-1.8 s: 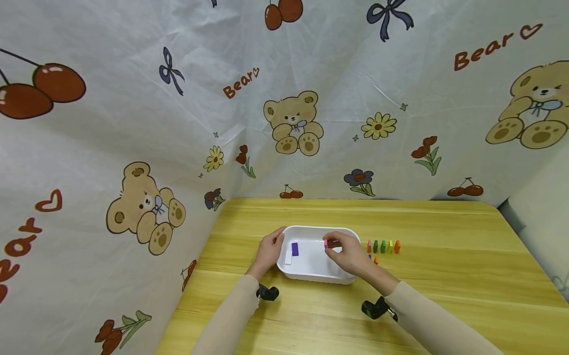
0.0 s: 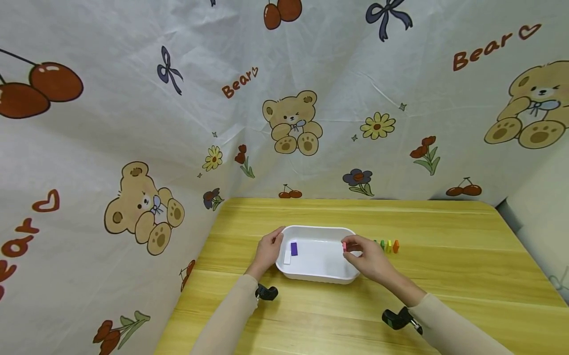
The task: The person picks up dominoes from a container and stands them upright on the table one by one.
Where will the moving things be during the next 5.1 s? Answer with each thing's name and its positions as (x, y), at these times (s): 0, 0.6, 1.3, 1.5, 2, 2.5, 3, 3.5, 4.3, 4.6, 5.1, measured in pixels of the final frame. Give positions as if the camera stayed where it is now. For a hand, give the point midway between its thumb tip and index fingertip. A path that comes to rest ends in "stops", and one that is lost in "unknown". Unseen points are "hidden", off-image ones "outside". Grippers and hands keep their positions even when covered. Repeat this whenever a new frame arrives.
pink domino: (345, 247) (354, 247) (372, 246) (378, 245) (383, 248) (385, 252) (384, 257) stops
right hand: (347, 251) (356, 251) (375, 248) (379, 248) (385, 251) (386, 255) (387, 259) stops

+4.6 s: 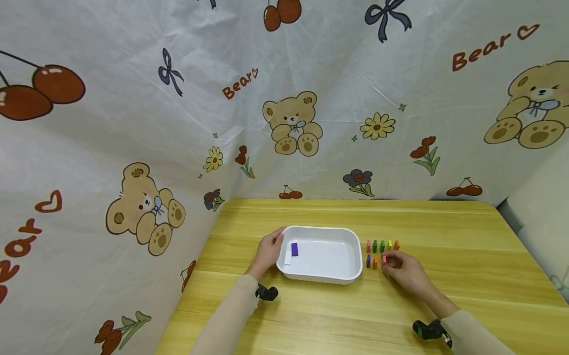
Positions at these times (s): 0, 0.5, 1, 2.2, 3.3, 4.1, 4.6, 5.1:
right hand: (387, 265) (388, 263) (389, 259) (370, 256) (342, 252) (331, 247) (324, 247) (319, 248)

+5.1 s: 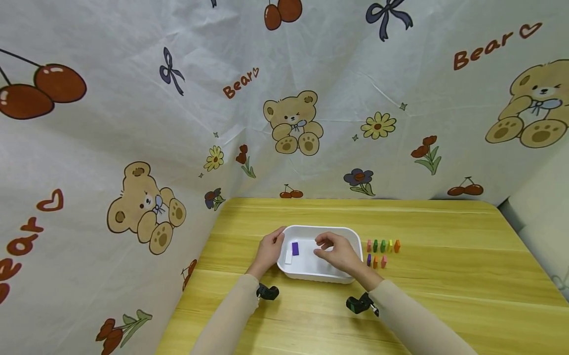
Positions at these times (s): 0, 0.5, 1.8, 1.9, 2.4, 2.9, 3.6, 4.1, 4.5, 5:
right hand: (319, 247) (312, 251) (304, 251) (303, 251) (300, 249) (298, 249) stops

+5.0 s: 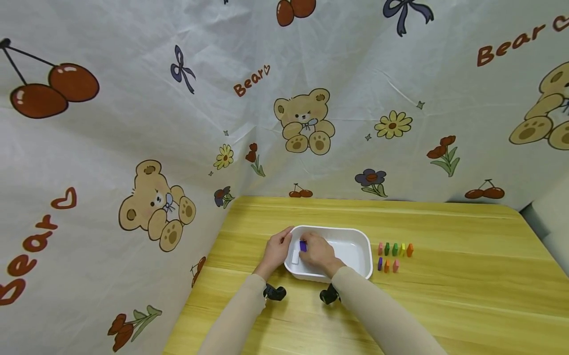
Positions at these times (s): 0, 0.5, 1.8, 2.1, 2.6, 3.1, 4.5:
purple domino: (303, 247) (303, 245) (304, 249) (304, 249) (307, 247) (308, 246) (315, 242)
right hand: (304, 248) (307, 247) (307, 250) (306, 250) (308, 250) (309, 245) (316, 245)

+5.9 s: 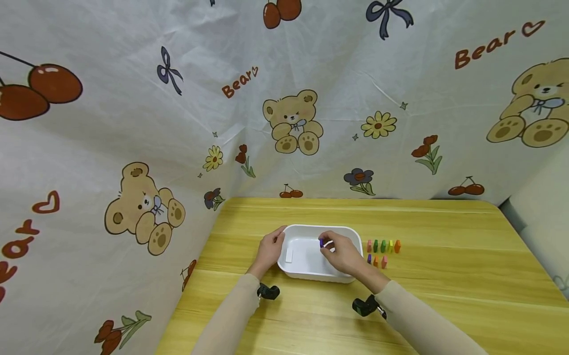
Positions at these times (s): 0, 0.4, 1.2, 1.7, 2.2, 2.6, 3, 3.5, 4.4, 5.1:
purple domino: (322, 244) (326, 244) (336, 243) (346, 243) (358, 242) (365, 243) (373, 243) (384, 244) (393, 251) (393, 258)
right hand: (324, 246) (328, 247) (339, 246) (347, 246) (360, 244) (367, 246) (376, 246) (387, 246) (396, 254) (396, 261)

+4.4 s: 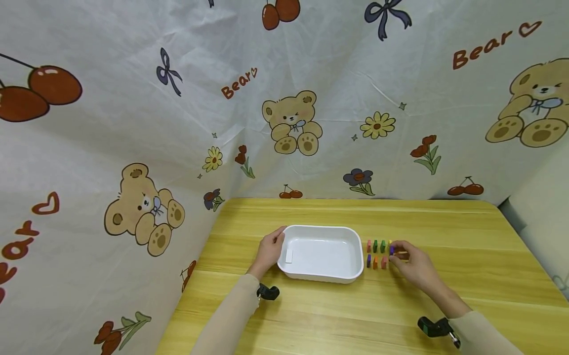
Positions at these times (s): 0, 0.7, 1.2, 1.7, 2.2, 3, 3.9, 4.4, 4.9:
purple domino: (392, 250) (392, 258) stops
right hand: (395, 254) (396, 261) (396, 263) (396, 264) (396, 264) (399, 260) (380, 256) (366, 256) (349, 254)

